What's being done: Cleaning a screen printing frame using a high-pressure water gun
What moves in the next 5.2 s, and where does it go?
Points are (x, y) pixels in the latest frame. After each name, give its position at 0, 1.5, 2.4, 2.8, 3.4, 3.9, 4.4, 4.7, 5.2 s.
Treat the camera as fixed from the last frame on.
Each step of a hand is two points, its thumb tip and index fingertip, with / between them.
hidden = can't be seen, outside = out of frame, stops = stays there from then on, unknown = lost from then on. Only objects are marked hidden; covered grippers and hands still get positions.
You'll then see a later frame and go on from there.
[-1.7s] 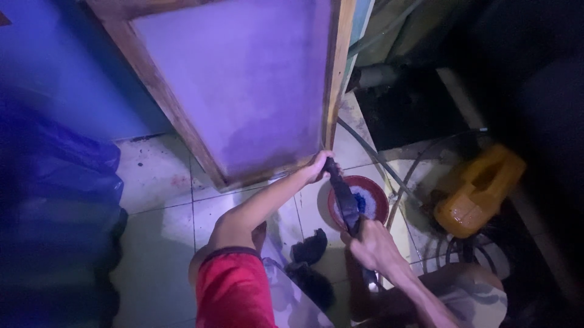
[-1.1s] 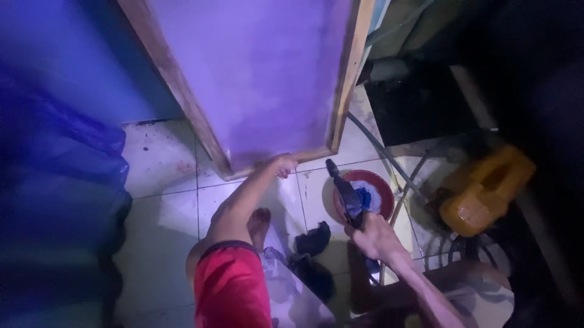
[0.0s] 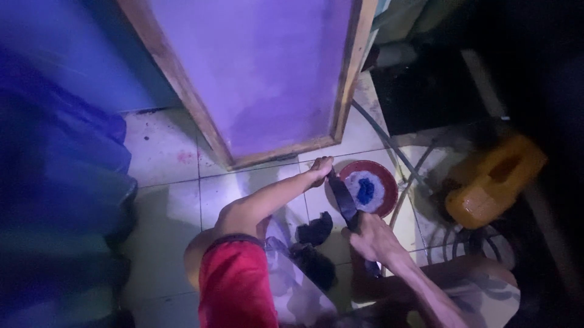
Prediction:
black high-pressure water gun: (346, 204) (314, 205) (319, 197) (322, 180) (329, 173) (333, 169) (331, 174) (342, 169) (365, 164)
left hand: (334, 160)/(335, 170) (268, 152)/(267, 148) (256, 123)/(258, 126) (220, 54)/(233, 49) (193, 17)/(202, 9) (192, 4)/outside (187, 8)/outside (197, 1)/outside outside
right hand: (348, 236)/(356, 242) (335, 237)/(343, 226) (347, 234)/(345, 216) (342, 227)/(341, 218) (344, 225)/(344, 214) (344, 226)/(346, 218) (342, 231)/(340, 214) (351, 227)/(349, 218) (373, 228)/(390, 215)

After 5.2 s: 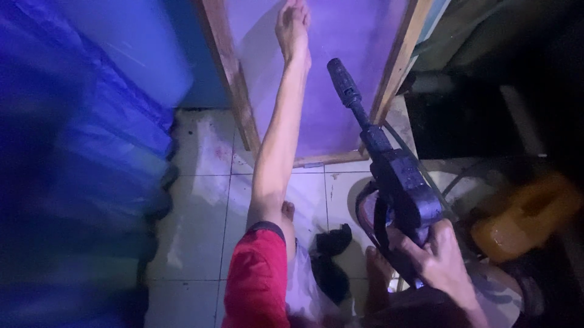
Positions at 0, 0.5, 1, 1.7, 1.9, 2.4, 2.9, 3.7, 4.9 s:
black high-pressure water gun: (398, 179) (405, 183) (434, 184) (395, 193) (401, 189) (392, 193) (380, 197) (409, 195) (397, 203)
left hand: (297, 10)/outside (328, 17)/(327, 4) (371, 24)/(374, 15) (317, 15)/(321, 6) (307, 19)/(317, 13) (322, 18)/(324, 15) (296, 41)/(300, 38) (383, 109)/(392, 111) (392, 152)/(391, 154)
right hand: (401, 241)/(419, 231) (402, 244)/(401, 234) (420, 239)/(414, 239) (397, 251)/(404, 241) (397, 245)/(396, 237) (392, 251)/(389, 246) (385, 254)/(389, 251) (410, 241)/(405, 238) (392, 225)/(404, 238)

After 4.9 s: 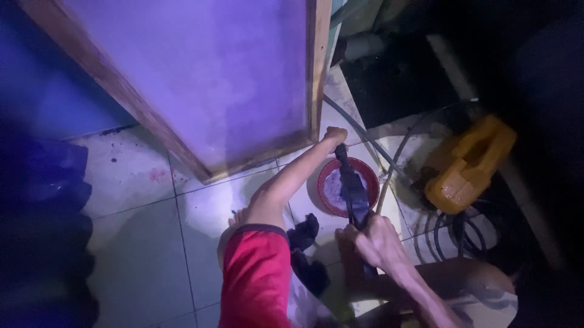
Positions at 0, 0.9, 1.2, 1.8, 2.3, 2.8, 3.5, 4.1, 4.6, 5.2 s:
left hand: (341, 134)/(341, 135) (348, 157)/(335, 149) (340, 158)/(330, 144) (349, 161)/(342, 156) (355, 160)/(346, 156) (352, 135)/(341, 143) (359, 149)/(352, 153) (352, 155)/(343, 152) stops
right hand: (346, 230)/(360, 241) (338, 233)/(352, 247) (339, 233)/(351, 248) (339, 231)/(350, 244) (341, 228)/(348, 241) (343, 223)/(353, 240) (345, 222)/(359, 238) (343, 225)/(354, 243) (344, 225)/(355, 241) (347, 224)/(358, 243)

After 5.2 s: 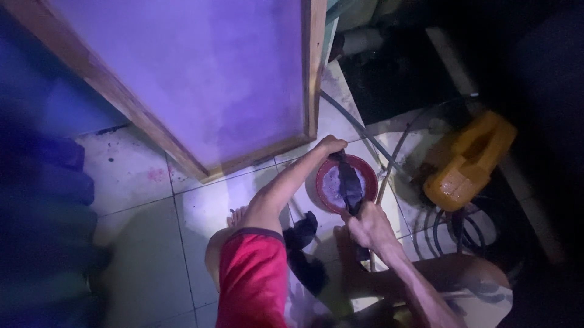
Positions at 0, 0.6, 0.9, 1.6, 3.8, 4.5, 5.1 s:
black high-pressure water gun: (350, 187) (339, 193) (336, 194) (333, 205) (303, 242) (300, 250) (298, 248)
left hand: (348, 148)/(340, 146) (310, 145)/(314, 146) (301, 134)/(303, 135) (283, 130)/(292, 134) (214, 223)/(237, 175) (211, 216)/(213, 199) (210, 212)/(222, 202)
right hand: (341, 218)/(353, 236) (336, 231)/(349, 243) (336, 235)/(348, 244) (331, 248)/(344, 249) (319, 289)/(329, 288) (336, 299)/(343, 281) (324, 291)/(330, 276)

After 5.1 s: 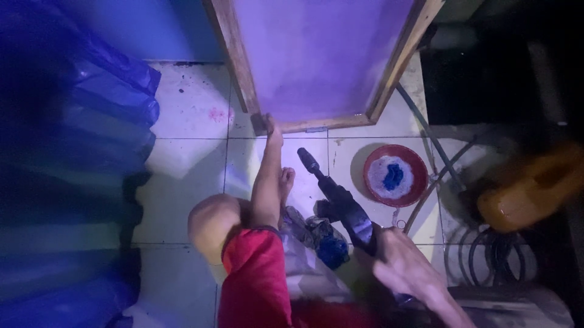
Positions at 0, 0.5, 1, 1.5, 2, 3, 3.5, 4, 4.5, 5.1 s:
black high-pressure water gun: (350, 213) (350, 211) (351, 214) (349, 204) (350, 201) (354, 197) stops
left hand: (276, 157)/(284, 154) (281, 135)/(286, 123) (269, 121)/(272, 108) (254, 84)/(262, 89) (251, 77)/(262, 82) (247, 60)/(259, 61) (246, 58)/(254, 57) (245, 53)/(247, 50) (239, 41)/(244, 37) (237, 41)/(247, 38)
right hand: (369, 258)/(375, 248) (375, 264)/(380, 256) (379, 268)/(378, 254) (364, 256)/(365, 249) (366, 256)/(363, 257) (369, 254)/(366, 253) (368, 254)/(368, 257) (372, 254)/(369, 254) (374, 256)/(372, 255) (383, 264)/(382, 243)

